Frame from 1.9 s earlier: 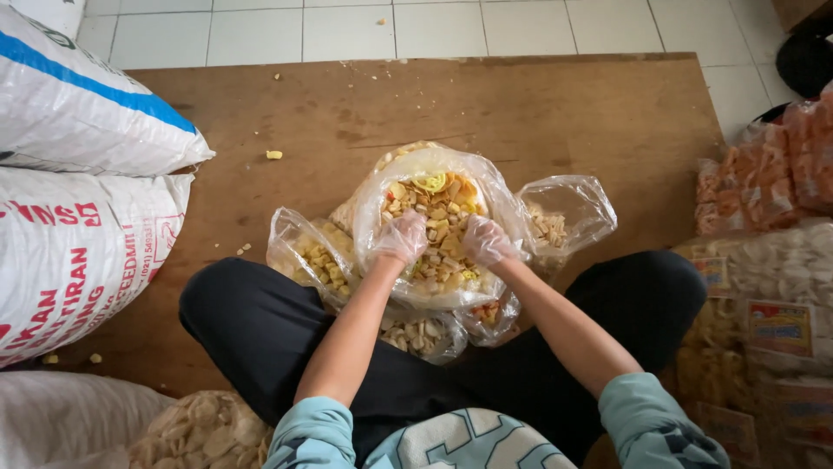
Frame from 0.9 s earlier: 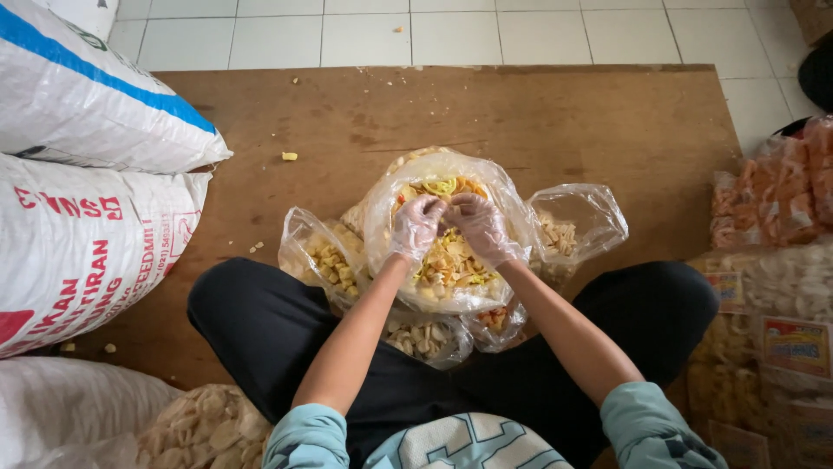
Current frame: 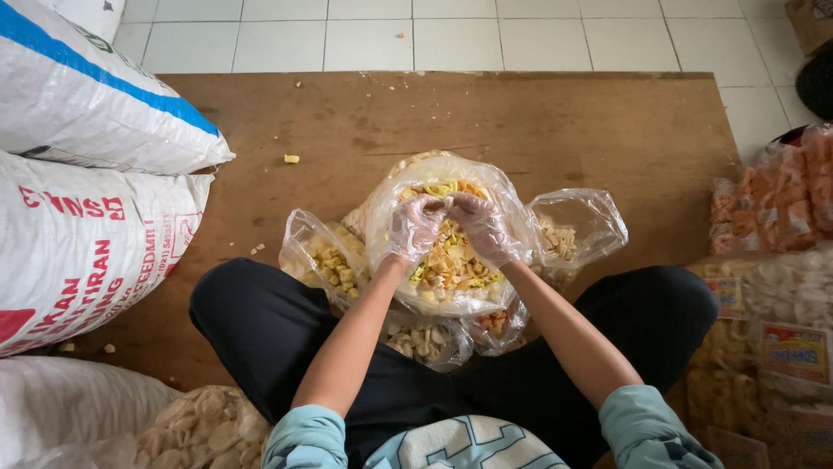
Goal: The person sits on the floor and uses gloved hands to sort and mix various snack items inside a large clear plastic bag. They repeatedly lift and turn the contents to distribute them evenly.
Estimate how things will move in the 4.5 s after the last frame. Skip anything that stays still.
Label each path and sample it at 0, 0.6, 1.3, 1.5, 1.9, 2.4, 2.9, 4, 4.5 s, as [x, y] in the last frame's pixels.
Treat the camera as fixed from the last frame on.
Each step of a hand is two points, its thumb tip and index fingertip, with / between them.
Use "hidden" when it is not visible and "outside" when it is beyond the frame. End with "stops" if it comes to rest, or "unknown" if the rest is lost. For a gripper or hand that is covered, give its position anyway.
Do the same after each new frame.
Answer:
handful of pale snack pieces: [444, 207] [444, 207] [447, 204] [451, 204] [473, 204] [575, 197] hidden hidden hidden
left hand: [447, 211]/[445, 207] [439, 204]/[435, 207] [445, 204]/[443, 199] [451, 207]/[448, 202] [481, 208]/[473, 204] [582, 203]/[577, 197] [549, 197]/[552, 188] [437, 246]/[435, 250] [431, 233]/[431, 226]
right hand: [444, 205]/[437, 194] [475, 225]/[447, 195] [453, 208]/[447, 195] [440, 206]/[445, 198] [468, 204]/[475, 199] [557, 199]/[562, 193] [564, 203]/[565, 198] [451, 238]/[452, 234] [442, 234]/[441, 220]

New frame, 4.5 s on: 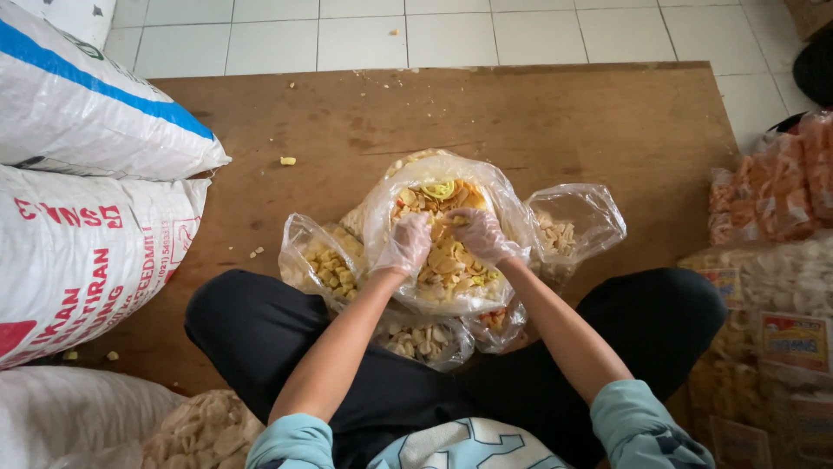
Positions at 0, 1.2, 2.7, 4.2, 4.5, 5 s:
left hand: [430, 231]/[429, 223] [430, 214]/[425, 203] [416, 215]/[418, 220] [428, 216]/[422, 214] [428, 220]/[433, 217] [447, 224]/[447, 221]
right hand: [440, 232]/[438, 218] [454, 215]/[444, 195] [455, 228]/[444, 217] [462, 207]/[483, 212] [444, 215]/[463, 211] [457, 223]/[452, 208]

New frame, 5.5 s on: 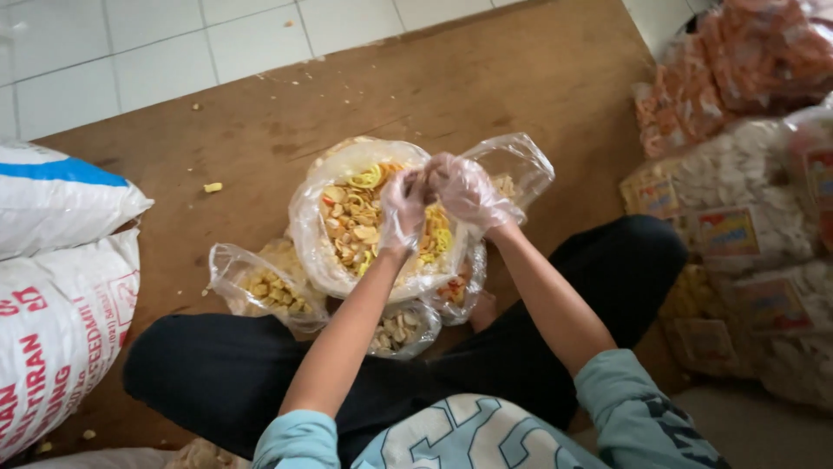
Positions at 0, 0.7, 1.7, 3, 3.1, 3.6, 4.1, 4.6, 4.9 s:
handful of pale snack pieces: [428, 182] [507, 147] hidden hidden hidden hidden hidden hidden hidden
left hand: [421, 176]/[424, 174] [514, 145]/[513, 137] [368, 251]/[366, 245] [366, 234]/[360, 230] [358, 233]/[360, 238] [341, 231]/[338, 224] [353, 221]/[354, 226] [357, 228]/[354, 229] [385, 219]/[373, 215]
right hand: [417, 185]/[413, 175] [506, 136]/[508, 127] [422, 208]/[425, 202] [367, 204]/[392, 199] [376, 202]/[399, 202] [378, 206]/[393, 210] [366, 228]/[364, 224] [360, 216]/[349, 214] [370, 220]/[353, 211]

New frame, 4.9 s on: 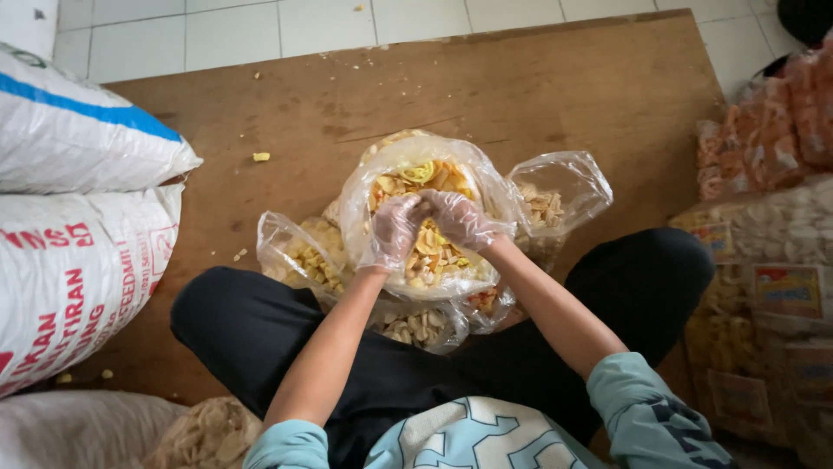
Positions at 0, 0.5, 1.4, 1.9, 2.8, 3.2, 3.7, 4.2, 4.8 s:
handful of pale snack pieces: [423, 206] [432, 212] [561, 165] hidden hidden hidden hidden hidden hidden
handful of pale snack pieces: hidden hidden hidden hidden hidden [401, 218] [397, 217] [405, 209] [426, 209]
left hand: [439, 211]/[428, 205] [443, 216]/[438, 223] [542, 164]/[542, 172] [413, 210]/[415, 215] [382, 224]/[383, 209] [393, 223]/[388, 221] [391, 224]/[387, 222] [401, 216]/[402, 206] [421, 214]/[426, 206]
right hand: [426, 209]/[410, 198] [424, 210]/[419, 204] [569, 171]/[575, 150] [483, 187]/[475, 189] [407, 230]/[407, 229] [416, 228]/[414, 223] [417, 233]/[415, 227] [400, 221]/[403, 207] [421, 216]/[424, 205]

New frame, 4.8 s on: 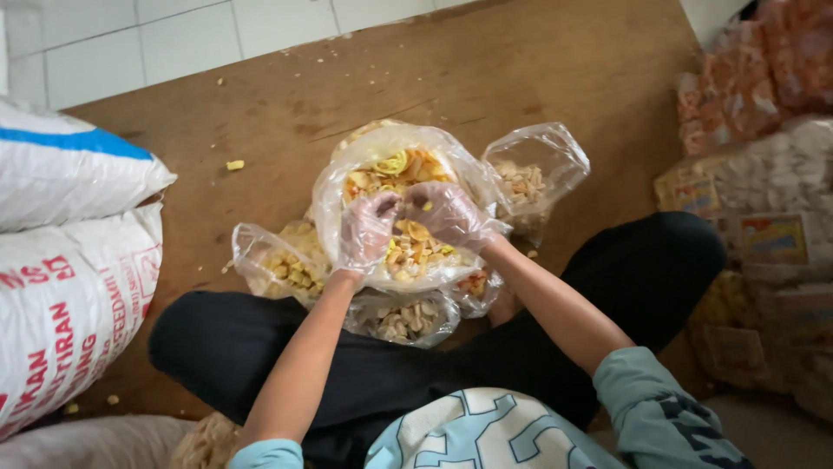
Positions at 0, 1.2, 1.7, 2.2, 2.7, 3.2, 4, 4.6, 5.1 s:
handful of pale snack pieces: [402, 205] [536, 147] hidden hidden hidden hidden hidden hidden hidden
handful of pale snack pieces: hidden hidden hidden hidden hidden [398, 217] [411, 215] [387, 205] [383, 198]
left hand: [398, 210]/[402, 202] [529, 151]/[537, 147] [448, 150]/[451, 147] [372, 233]/[382, 214] [384, 240]/[390, 239] [380, 237]/[383, 235] [398, 241]/[398, 247] [387, 209]/[386, 202] [392, 204]/[379, 188]
right hand: [397, 212]/[399, 201] [503, 164]/[509, 154] [464, 172]/[471, 166] [399, 241]/[403, 242] [416, 208]/[428, 213] [401, 232]/[402, 220] [408, 215]/[411, 207] [386, 209]/[387, 199] [381, 206]/[381, 190]

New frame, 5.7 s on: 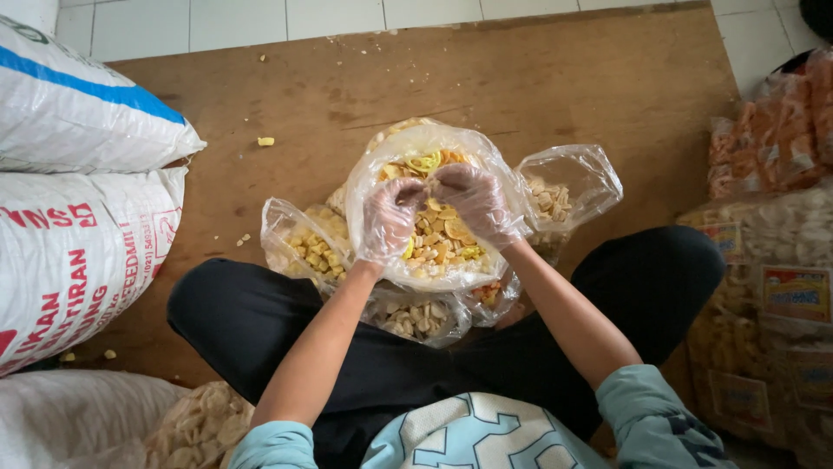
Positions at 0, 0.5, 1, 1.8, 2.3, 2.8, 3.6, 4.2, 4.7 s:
handful of pale snack pieces: [428, 190] [460, 194] [560, 158] hidden hidden hidden hidden hidden hidden
left hand: [429, 192]/[426, 185] [455, 195]/[453, 189] [560, 168]/[565, 160] [452, 185]/[455, 180] [417, 248]/[419, 255] [414, 227]/[419, 226] [425, 210]/[427, 199] [430, 207]/[425, 192] [432, 198]/[421, 192]
right hand: [422, 189]/[427, 175] [472, 187]/[465, 186] [561, 161]/[566, 146] [523, 179]/[537, 182] [437, 231]/[449, 231] [447, 235]/[452, 242] [439, 202]/[437, 191] [446, 192]/[434, 178] [432, 199]/[420, 179]

